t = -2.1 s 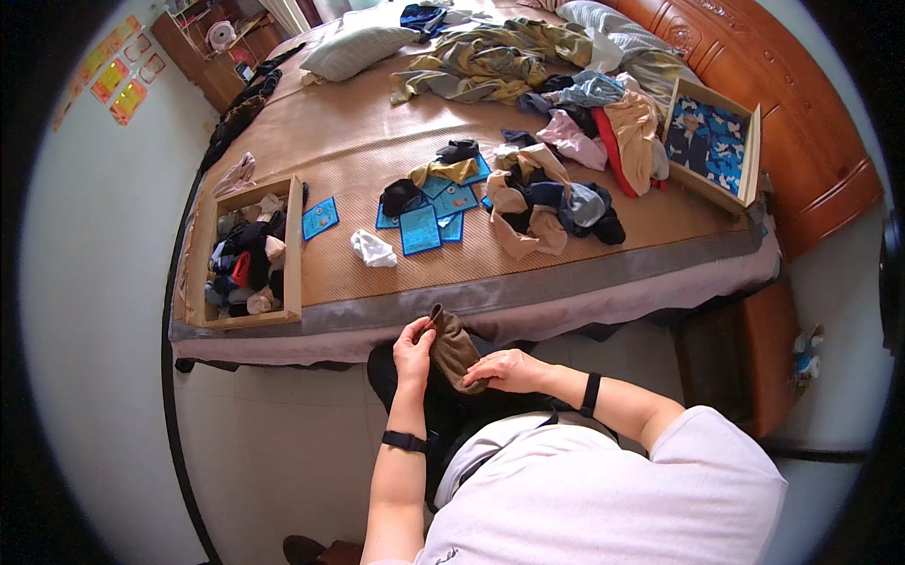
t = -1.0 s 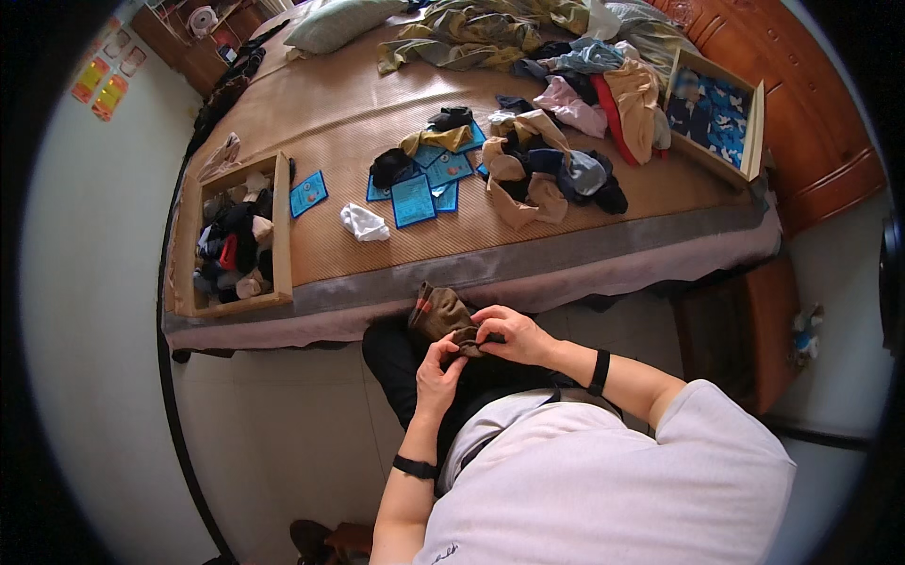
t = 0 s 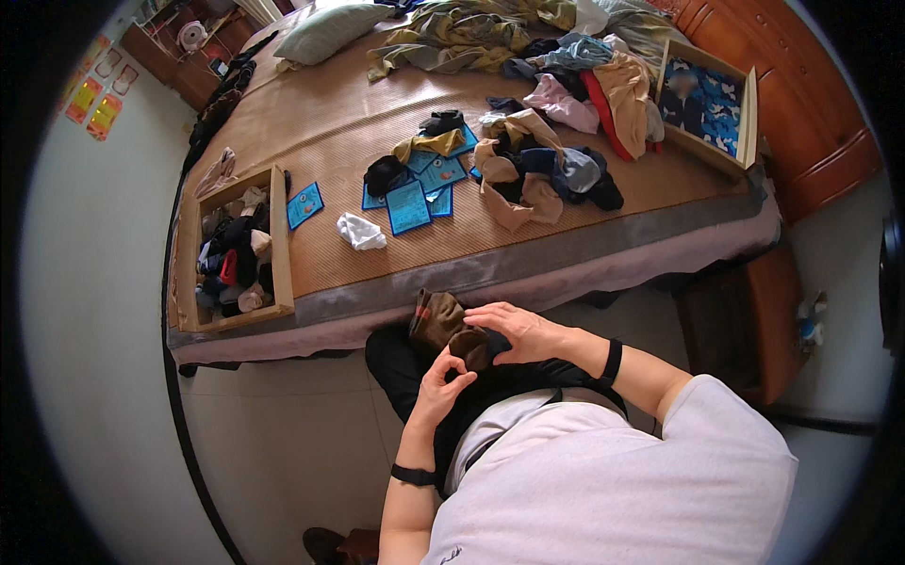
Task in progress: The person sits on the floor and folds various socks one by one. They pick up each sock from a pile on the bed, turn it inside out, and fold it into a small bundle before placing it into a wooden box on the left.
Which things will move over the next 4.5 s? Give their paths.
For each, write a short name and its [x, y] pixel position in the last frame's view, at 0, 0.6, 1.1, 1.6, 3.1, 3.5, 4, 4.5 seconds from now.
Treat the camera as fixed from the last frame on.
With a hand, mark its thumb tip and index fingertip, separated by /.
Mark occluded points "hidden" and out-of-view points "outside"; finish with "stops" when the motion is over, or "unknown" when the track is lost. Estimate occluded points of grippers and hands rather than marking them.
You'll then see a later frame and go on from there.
left hand: [474, 375]/[463, 374] [470, 362]/[461, 357] [470, 368]/[457, 358] [466, 366]/[461, 362] [458, 357]/[459, 341] [451, 352]/[442, 344] [452, 353]/[449, 337] [440, 348]/[433, 338]
right hand: [499, 357]/[472, 323] [482, 345]/[475, 333] [481, 352]/[471, 337] [487, 353]/[483, 344] [467, 336]/[467, 324] [471, 339]/[465, 329] [462, 336]/[461, 321] [458, 336]/[453, 323]

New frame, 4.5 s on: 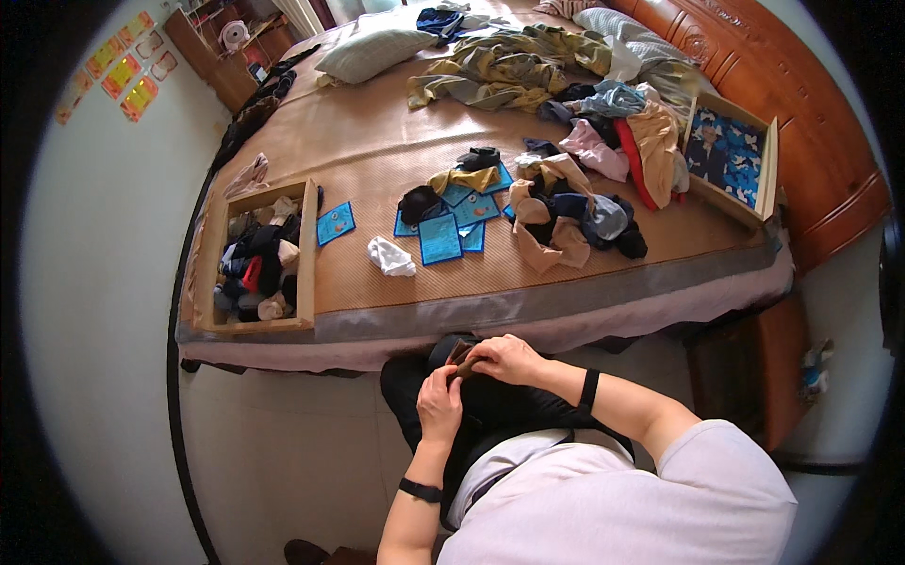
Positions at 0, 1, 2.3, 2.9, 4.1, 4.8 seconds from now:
brown pair of socks: [464, 360] [464, 370] [461, 412] [477, 407] [479, 385] [468, 394]
left hand: [459, 380]/[453, 370] [460, 383]/[455, 370] [464, 430]/[454, 390] [472, 425]/[472, 394] [463, 399]/[471, 385] [466, 396]/[447, 382]
right hand: [477, 370]/[473, 357] [478, 370]/[480, 356] [470, 379]/[463, 391] [485, 396]/[485, 394] [490, 355]/[469, 339] [488, 405]/[462, 374]

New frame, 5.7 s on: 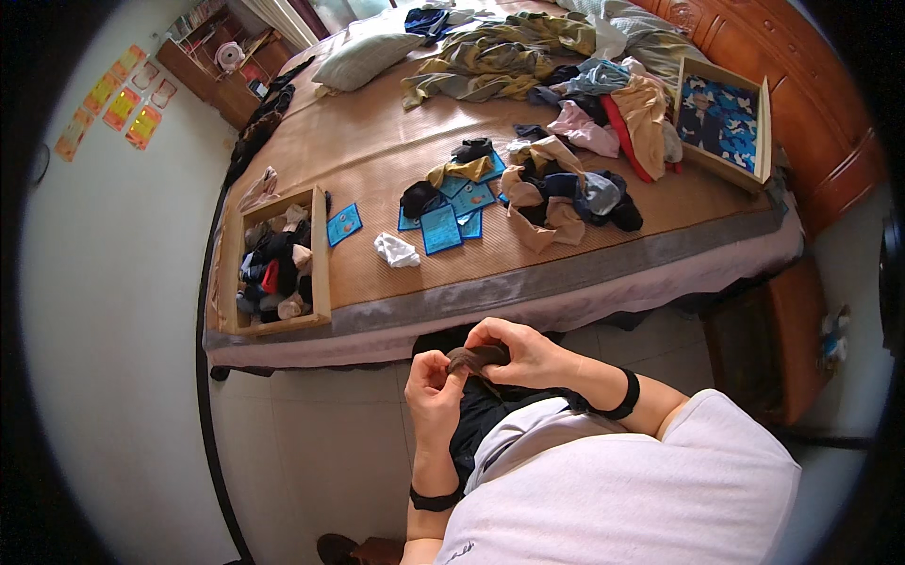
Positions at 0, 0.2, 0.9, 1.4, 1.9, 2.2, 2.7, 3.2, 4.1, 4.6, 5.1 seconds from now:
brown pair of socks: [475, 360] [470, 357] [465, 355] [395, 331] [277, 294] [376, 433] [376, 433] [376, 433] [384, 438] [320, 411] [360, 382]
white ankle sock: [396, 251] [396, 251] [396, 251] [396, 251] [396, 251] [400, 247] [413, 298] [382, 269] stops
left hand: [462, 367]/[449, 364] [457, 362]/[445, 365] [455, 359]/[457, 337] [372, 321]/[378, 318] [346, 275]/[331, 265] [425, 274]/[407, 255] [417, 303]/[420, 298] [386, 363]/[384, 357] [397, 440]/[394, 438] [326, 414]/[319, 414] [369, 392]/[355, 390]
right hand: [486, 372]/[471, 346] [479, 370]/[467, 347] [470, 373]/[469, 353] [486, 356]/[485, 350] [515, 342]/[514, 337] [530, 344]/[528, 337] [523, 350]/[522, 346] [395, 324]/[390, 319] [375, 301]/[382, 291] [361, 315]/[361, 301] [368, 382]/[351, 367]

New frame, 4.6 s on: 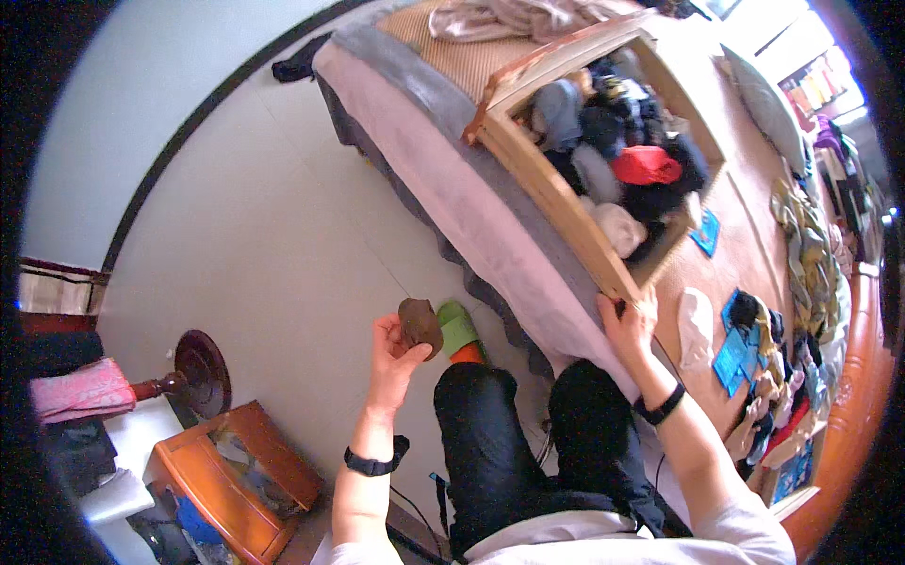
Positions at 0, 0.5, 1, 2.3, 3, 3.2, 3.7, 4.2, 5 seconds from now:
brown pair of socks: [420, 325] [615, 453] [674, 492] hidden hidden hidden hidden hidden hidden
white ankle sock: [694, 328] [694, 328] [694, 328] [692, 321] [675, 494] [680, 493] [680, 497] [674, 475] [678, 476]
left hand: [428, 342]/[408, 320] [598, 463]/[594, 451] [686, 478]/[675, 472] [670, 349]/[670, 313] [654, 473]/[658, 458] [649, 494]/[654, 471] [654, 501]/[651, 489] [615, 447]/[619, 449] [651, 460]/[652, 451]
right hand: [602, 299]/[619, 288] [628, 470]/[634, 436] [676, 503]/[681, 490] [673, 429]/[676, 420] [684, 481]/[668, 456] [686, 475]/[679, 462] [698, 461]/[690, 458] [719, 457]/[709, 454] [703, 465]/[698, 460]

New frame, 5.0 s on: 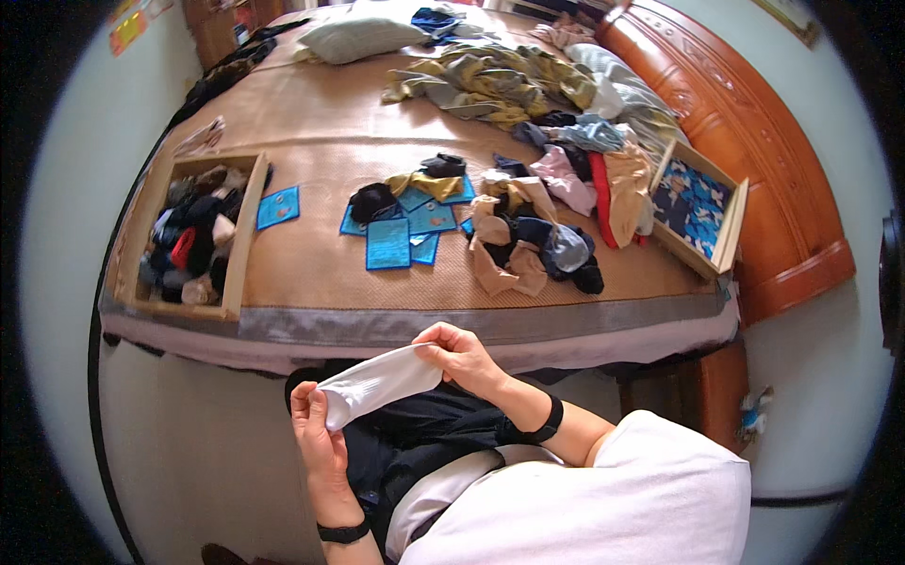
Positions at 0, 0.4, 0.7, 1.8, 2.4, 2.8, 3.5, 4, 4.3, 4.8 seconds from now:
white ankle sock: [379, 381] [393, 299] [395, 302] [379, 310] stops
white ankle sock: hidden hidden hidden hidden [495, 183] [498, 181] [462, 287] [365, 412] [373, 418] [363, 397]
bunch of beige and dark socks: [506, 251] [506, 251] [506, 251] [480, 201] [452, 224] [444, 225] stops
left hand: [316, 392]/[312, 386] [345, 301]/[336, 290] [390, 298]/[390, 279] [390, 305]/[375, 276] [386, 308]/[372, 280] [391, 306]/[378, 279] [389, 330]/[372, 297] [328, 398]/[357, 383] [336, 414]/[350, 398] [315, 414]/[311, 408]
right hand: [420, 347]/[415, 347] [437, 289]/[443, 280] [412, 298]/[413, 268] [480, 202]/[479, 193] [505, 237]/[498, 236] [503, 207]/[505, 193] [471, 309]/[466, 290] [398, 394]/[384, 372] [394, 401]/[392, 403] [405, 348]/[397, 351]

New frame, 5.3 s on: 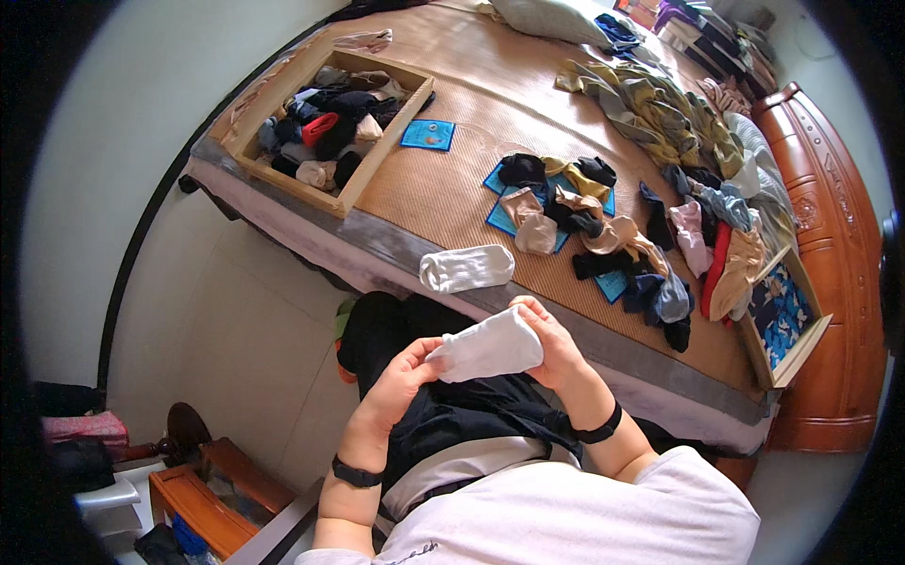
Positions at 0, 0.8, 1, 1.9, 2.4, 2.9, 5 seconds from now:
white ankle sock: [488, 347] [487, 309] [489, 310] [487, 309] [495, 303] [476, 348] [456, 343]
left hand: [445, 357]/[451, 348] [439, 284]/[437, 281] [429, 281]/[431, 278] [422, 282]/[416, 278] [450, 339]/[443, 308] [454, 362]/[456, 357] [448, 349]/[456, 322]
right hand: [520, 305]/[511, 306] [495, 266]/[500, 261] [496, 267]/[501, 263] [495, 266]/[500, 264] [507, 272]/[503, 263] [512, 316]/[503, 298] [469, 342]/[463, 324]

